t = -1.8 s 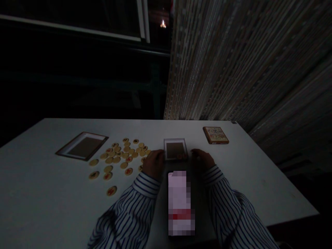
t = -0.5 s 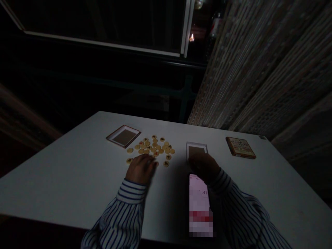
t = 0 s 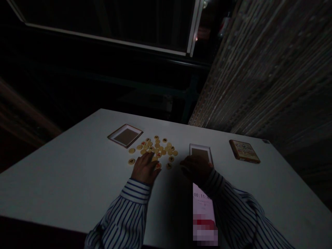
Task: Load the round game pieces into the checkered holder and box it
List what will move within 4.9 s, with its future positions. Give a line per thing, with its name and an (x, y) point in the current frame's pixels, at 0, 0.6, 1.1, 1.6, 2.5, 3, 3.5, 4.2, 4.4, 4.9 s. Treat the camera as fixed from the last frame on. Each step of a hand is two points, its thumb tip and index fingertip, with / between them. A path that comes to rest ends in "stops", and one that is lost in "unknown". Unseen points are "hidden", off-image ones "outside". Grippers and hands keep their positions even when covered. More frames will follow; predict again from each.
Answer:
round wooden game piece with red character: (158, 166) (159, 166) (159, 163) (162, 161) (178, 159) (187, 159) (193, 157) (195, 161) (199, 162) (201, 162)
left hand: (159, 168)/(158, 162) (158, 169)/(158, 163) (159, 165)/(160, 158) (162, 164)/(163, 156) (179, 162)/(179, 157) (189, 161)/(188, 156) (197, 158)/(193, 154) (197, 162)/(195, 158) (198, 162)/(197, 159) (198, 161)/(199, 160)
right hand: (182, 168)/(181, 166) (175, 172)/(170, 167) (178, 172)/(174, 166) (185, 172)/(181, 166) (204, 167)/(198, 164) (209, 163)/(207, 162) (209, 164)/(206, 162) (208, 166)/(204, 162) (208, 166)/(203, 163) (203, 167)/(199, 161)

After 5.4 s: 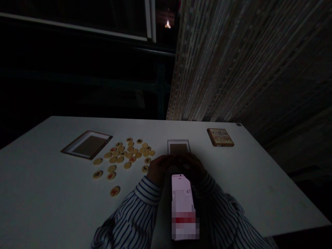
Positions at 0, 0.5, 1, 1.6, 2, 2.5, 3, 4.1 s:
round wooden game piece with red character: (179, 158) (181, 158) (181, 150) hidden hidden hidden hidden hidden
left hand: (173, 159)/(175, 157) (168, 156)/(170, 154) (167, 159)/(169, 156) stops
right hand: (178, 163)/(175, 158) (176, 157)/(174, 155) (183, 151)/(180, 148) (178, 155)/(178, 154) (177, 156)/(176, 155) (178, 156)/(178, 157) (177, 156)/(178, 154) (178, 157)/(178, 157)

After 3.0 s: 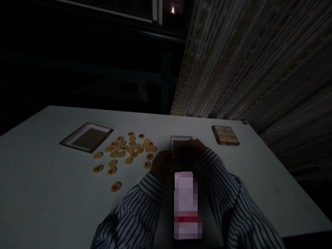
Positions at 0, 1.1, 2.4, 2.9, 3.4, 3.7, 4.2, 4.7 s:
right hand: (181, 153)/(181, 151) (181, 154)/(181, 154) (198, 150)/(193, 146) (196, 161)/(194, 152) (196, 161)/(194, 153) stops

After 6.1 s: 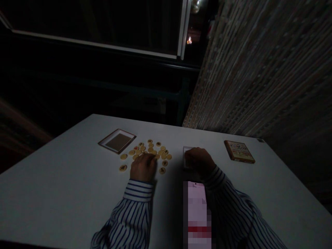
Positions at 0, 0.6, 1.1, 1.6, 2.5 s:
right hand: (186, 156)/(187, 160) (173, 157)/(174, 161) (174, 157)/(174, 160) (175, 157)/(174, 159) (182, 155)/(181, 155)

